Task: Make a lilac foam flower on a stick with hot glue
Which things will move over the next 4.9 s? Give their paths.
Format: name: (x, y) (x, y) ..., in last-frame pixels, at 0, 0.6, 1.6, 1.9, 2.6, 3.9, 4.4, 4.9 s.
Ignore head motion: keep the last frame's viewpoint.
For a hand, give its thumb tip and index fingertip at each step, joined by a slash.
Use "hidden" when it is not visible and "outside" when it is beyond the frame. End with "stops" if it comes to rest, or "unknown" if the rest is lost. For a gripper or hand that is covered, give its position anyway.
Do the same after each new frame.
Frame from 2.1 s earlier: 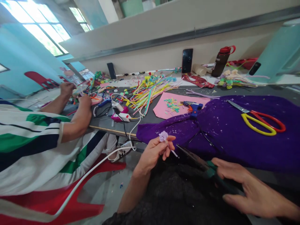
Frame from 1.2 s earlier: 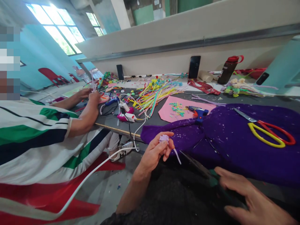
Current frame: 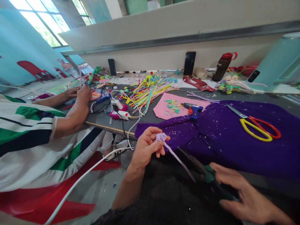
lilac pipe-cleaner flower with stem: (162, 137) (170, 139) (175, 141) (176, 142) (175, 140) (177, 143) (172, 144) (172, 144)
green-handled pliers: (209, 174) (211, 175) (206, 172) (205, 172) (203, 171) (207, 168) (212, 171) (209, 174)
left hand: (164, 143)/(161, 133) (172, 144)/(172, 133) (173, 145)/(177, 137) (171, 146)/(178, 138) (173, 145)/(176, 138) (174, 146)/(177, 138) (173, 146)/(171, 139) (172, 147)/(172, 140)
right hand: (224, 203)/(213, 187) (223, 204)/(215, 195) (220, 201)/(213, 189) (218, 200)/(217, 192) (215, 198)/(218, 195) (221, 193)/(225, 191) (227, 200)/(229, 197) (226, 202)/(230, 198)

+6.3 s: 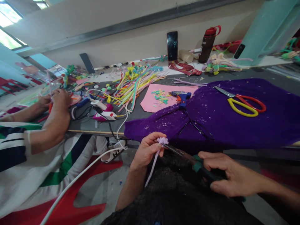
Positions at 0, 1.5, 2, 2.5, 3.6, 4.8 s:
lilac pipe-cleaner flower with stem: (163, 141) (160, 139) (163, 142) (164, 143) (159, 141) (148, 135)
green-handled pliers: (197, 164) (201, 161) (199, 162) hidden hidden (217, 106)
left hand: (162, 145)/(165, 137) (157, 140)/(164, 134) (161, 143)/(168, 136) (162, 145)/(169, 137) (155, 143)/(162, 134) (144, 136)/(151, 128)
right hand: (214, 187)/(219, 181) (219, 190)/(212, 178) (216, 190)/(209, 177) unknown

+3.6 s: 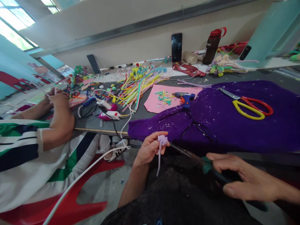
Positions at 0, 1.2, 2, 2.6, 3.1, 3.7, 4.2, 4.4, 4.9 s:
lilac pipe-cleaner flower with stem: (162, 141) (152, 135) (169, 125) (178, 98) (179, 104) (179, 102) (179, 104) (182, 107) (180, 111)
green-handled pliers: hidden (217, 108) (211, 96) (219, 99) stops
left hand: (159, 143)/(166, 134) (148, 136)/(155, 128) (170, 131)/(171, 116) (182, 112)/(173, 88) (185, 111)/(181, 97) (187, 113)/(187, 112) (186, 114)/(186, 116) (188, 116)/(187, 117) (188, 119)/(186, 121)

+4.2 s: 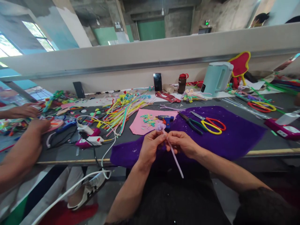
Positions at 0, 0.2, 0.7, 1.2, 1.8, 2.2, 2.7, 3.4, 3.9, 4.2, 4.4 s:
lilac pipe-cleaner flower with stem: (160, 128) (162, 130) (161, 133) (160, 135) (165, 135) (172, 138) (174, 141) (178, 135) (174, 141) (174, 141) (190, 130)
left hand: (166, 135)/(166, 136) (167, 136)/(168, 138) (168, 139)/(166, 141) (167, 140)/(166, 142) (170, 142)/(166, 143) (175, 149)/(170, 135) (180, 147)/(176, 135) (170, 135)/(172, 131) (175, 143)/(174, 134) (176, 145)/(174, 134) (169, 142)/(169, 135)
right hand: (169, 137)/(169, 143) (168, 140)/(170, 144) (169, 144)/(169, 150) (171, 150)/(172, 158) (179, 159)/(172, 154) (175, 150)/(175, 151) (178, 153)/(176, 154) (179, 148)/(177, 152) (178, 153)/(176, 157) (179, 155)/(177, 157) (194, 140)/(193, 144)

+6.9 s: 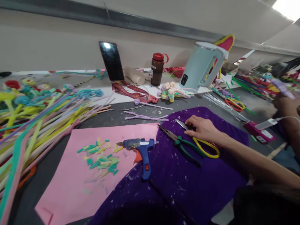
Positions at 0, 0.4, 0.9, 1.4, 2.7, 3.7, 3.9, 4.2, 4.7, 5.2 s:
pile of green and yellow snippets: (102, 157) (102, 157) (102, 157) (102, 157) (103, 162) (100, 160) (105, 157) (110, 155) (102, 153) (107, 155)
right hand: (186, 130)/(186, 125) (190, 127)/(190, 121) (186, 144)/(184, 135) (171, 177)/(167, 172) (114, 191)/(113, 189) (85, 169)/(87, 165) (89, 163)/(87, 160) (98, 163)/(97, 160) (79, 213)/(76, 208) (119, 151)/(116, 152)

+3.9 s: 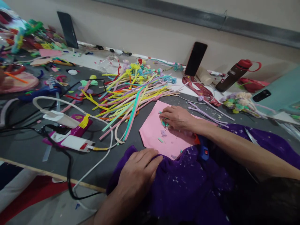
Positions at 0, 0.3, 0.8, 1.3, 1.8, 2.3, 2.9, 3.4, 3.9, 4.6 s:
pile of green and yellow snippets: (165, 123) (171, 124) (172, 119) (173, 122) stops
left hand: (156, 164)/(163, 159) (156, 166)/(163, 160) (158, 166)/(163, 159) (158, 166)/(163, 159) (160, 168)/(162, 158) (161, 169)/(163, 159) (154, 149)/(159, 138) (154, 97)/(153, 97) (168, 93)/(164, 93) (175, 39)/(174, 35)
right hand: (165, 120)/(162, 118) (173, 123)/(170, 121) (163, 142)/(158, 139) (198, 122)/(194, 121) (212, 138)/(210, 130) (207, 161)/(205, 151) (213, 166)/(208, 152) (215, 168)/(209, 156) (214, 167)/(209, 155) (213, 166)/(208, 154)

